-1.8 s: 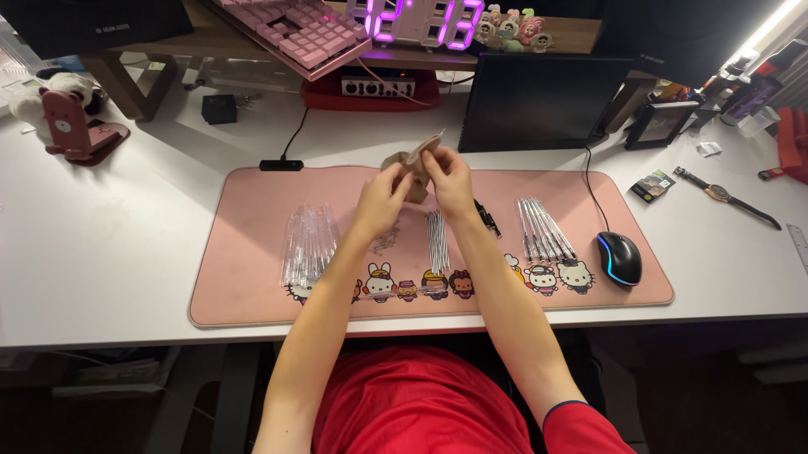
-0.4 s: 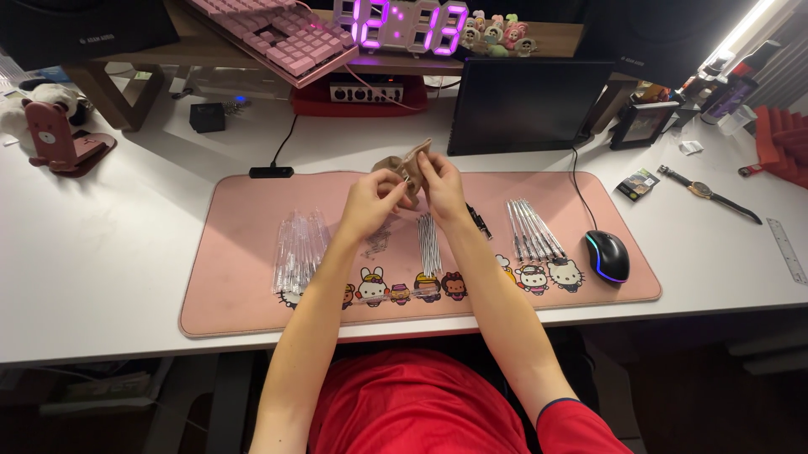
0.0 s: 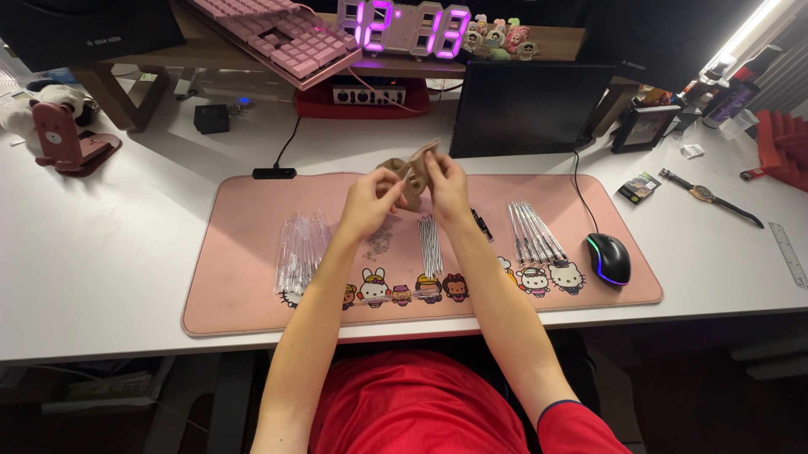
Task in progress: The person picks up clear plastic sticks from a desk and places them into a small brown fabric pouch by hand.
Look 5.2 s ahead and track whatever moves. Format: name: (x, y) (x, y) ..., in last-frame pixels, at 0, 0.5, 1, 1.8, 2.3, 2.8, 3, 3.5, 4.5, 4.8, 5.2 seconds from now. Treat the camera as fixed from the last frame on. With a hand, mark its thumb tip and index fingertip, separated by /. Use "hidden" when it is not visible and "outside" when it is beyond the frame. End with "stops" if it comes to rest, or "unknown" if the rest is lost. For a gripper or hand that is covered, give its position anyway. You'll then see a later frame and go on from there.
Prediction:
small brown cloth: (412, 174) (395, 183) (390, 182) (391, 183) (392, 183) (401, 183) (403, 183) (407, 181) (387, 180) stops
thin white pen refill: (410, 173) (382, 161) (373, 165) (367, 156) (354, 146) (404, 155) (405, 156) (414, 163) (376, 145) (400, 155) (424, 161)
left hand: (406, 184)/(407, 184) (390, 167)/(385, 162) (381, 159)/(378, 158) (371, 152)/(370, 155) (364, 153)/(367, 151) (399, 178)/(398, 174) (401, 183)/(396, 177) (408, 183)/(404, 181) (371, 158)/(369, 162) (394, 170)/(390, 171) (404, 198)/(400, 197)
right hand: (423, 151)/(417, 154) (394, 171)/(392, 168) (389, 180)/(389, 178) (393, 176)/(394, 176) (395, 175)/(396, 174) (402, 165)/(399, 166) (402, 167)/(399, 170) (417, 156)/(412, 158) (385, 199)/(378, 184) (397, 173)/(392, 156) (423, 161)/(410, 153)

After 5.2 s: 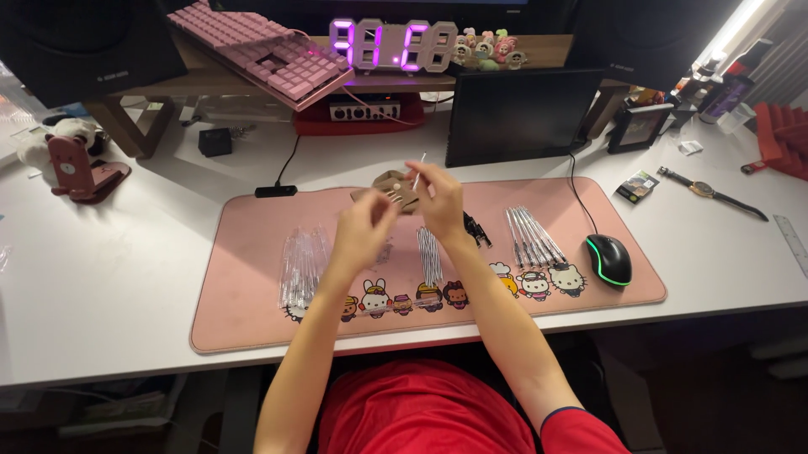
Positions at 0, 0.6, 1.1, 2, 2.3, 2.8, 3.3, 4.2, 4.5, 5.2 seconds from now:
thin white pen refill: (418, 173) (424, 173) (448, 157) (441, 167) (436, 167) (434, 168) (429, 171) (398, 198) (389, 213) (386, 216)
clear plastic pen barrel: (394, 306) (404, 300) (384, 261) (393, 229) (393, 227) (392, 229) (392, 228) (386, 224) stops
left hand: (400, 209)/(397, 209) (422, 298)/(417, 285) (406, 248)/(409, 247) (399, 205)/(408, 202) (398, 203)/(407, 199) (399, 206)/(408, 203) (399, 204)/(408, 202) (398, 200)/(405, 197) (396, 198)/(401, 197) (393, 194)/(399, 194)
right hand: (417, 173)/(403, 165) (428, 164)/(415, 159) (452, 156)/(450, 137) (444, 165)/(463, 142) (440, 166)/(459, 141) (439, 167)/(457, 140) (432, 169)/(448, 141) (407, 183)/(412, 167) (403, 183)/(401, 178) (402, 188)/(398, 181)

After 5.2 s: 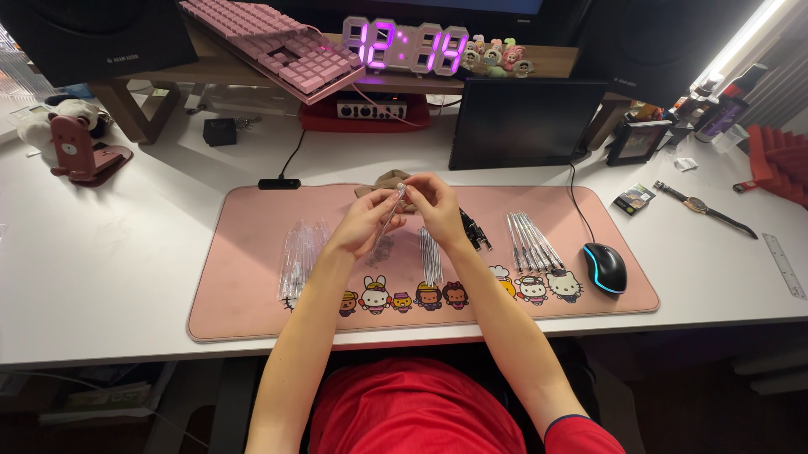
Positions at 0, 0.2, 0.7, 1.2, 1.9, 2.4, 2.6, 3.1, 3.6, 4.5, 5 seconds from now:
small brown cloth: (386, 185) (386, 185) (386, 185) (386, 185) (386, 185) (386, 185) (386, 185) (386, 185) (386, 185) (403, 186) (398, 189)
thin white pen refill: (390, 214) (390, 214) (390, 215) (390, 213) (414, 260) (430, 293) (429, 292) (403, 301) stops
clear plastic pen barrel: (386, 222) (386, 222) (386, 221) (386, 221) (420, 285) (424, 294) (423, 293) (400, 302) stops
small black pen part: hidden hidden hidden hidden hidden hidden hidden (442, 183) (370, 158) (393, 172) (388, 179)
left hand: (397, 193)/(403, 193) (398, 194)/(404, 193) (397, 194)/(403, 193) (399, 189)/(405, 189) (425, 285)/(423, 279) (427, 301)/(426, 290) (430, 306)/(430, 286) (429, 229)/(424, 222) (375, 167)/(383, 170) (391, 178)/(392, 179) (390, 184)/(390, 178)
right hand: (407, 188)/(404, 180) (407, 187)/(403, 180) (406, 188)/(403, 180) (406, 187)/(404, 178) (487, 227)/(490, 228) (490, 230)/(491, 233) (491, 227)/(493, 229) (441, 185)/(443, 183) (385, 165)/(390, 163) (413, 167)/(409, 161) (399, 177)/(396, 174)

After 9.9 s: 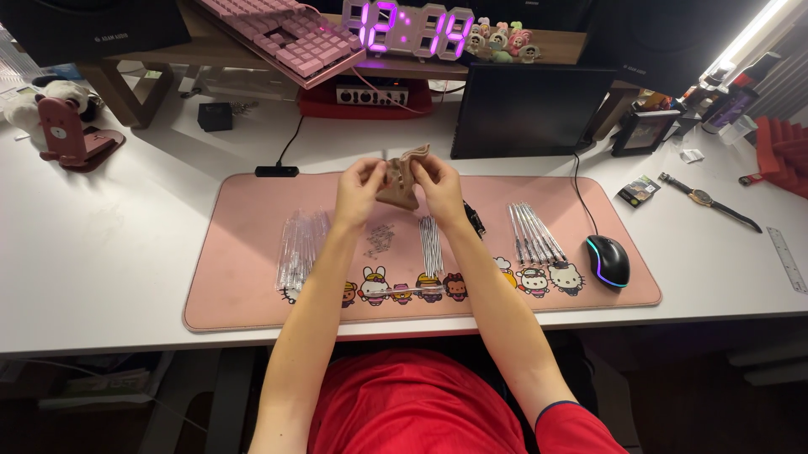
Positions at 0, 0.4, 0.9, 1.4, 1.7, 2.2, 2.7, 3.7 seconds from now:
small black pen part: (384, 156) (394, 172) hidden hidden hidden hidden hidden hidden
left hand: (386, 162)/(387, 162) (400, 175)/(396, 171) (398, 171)/(406, 190) (403, 177)/(399, 179) (396, 169)/(401, 189) (400, 173)/(400, 181) stops

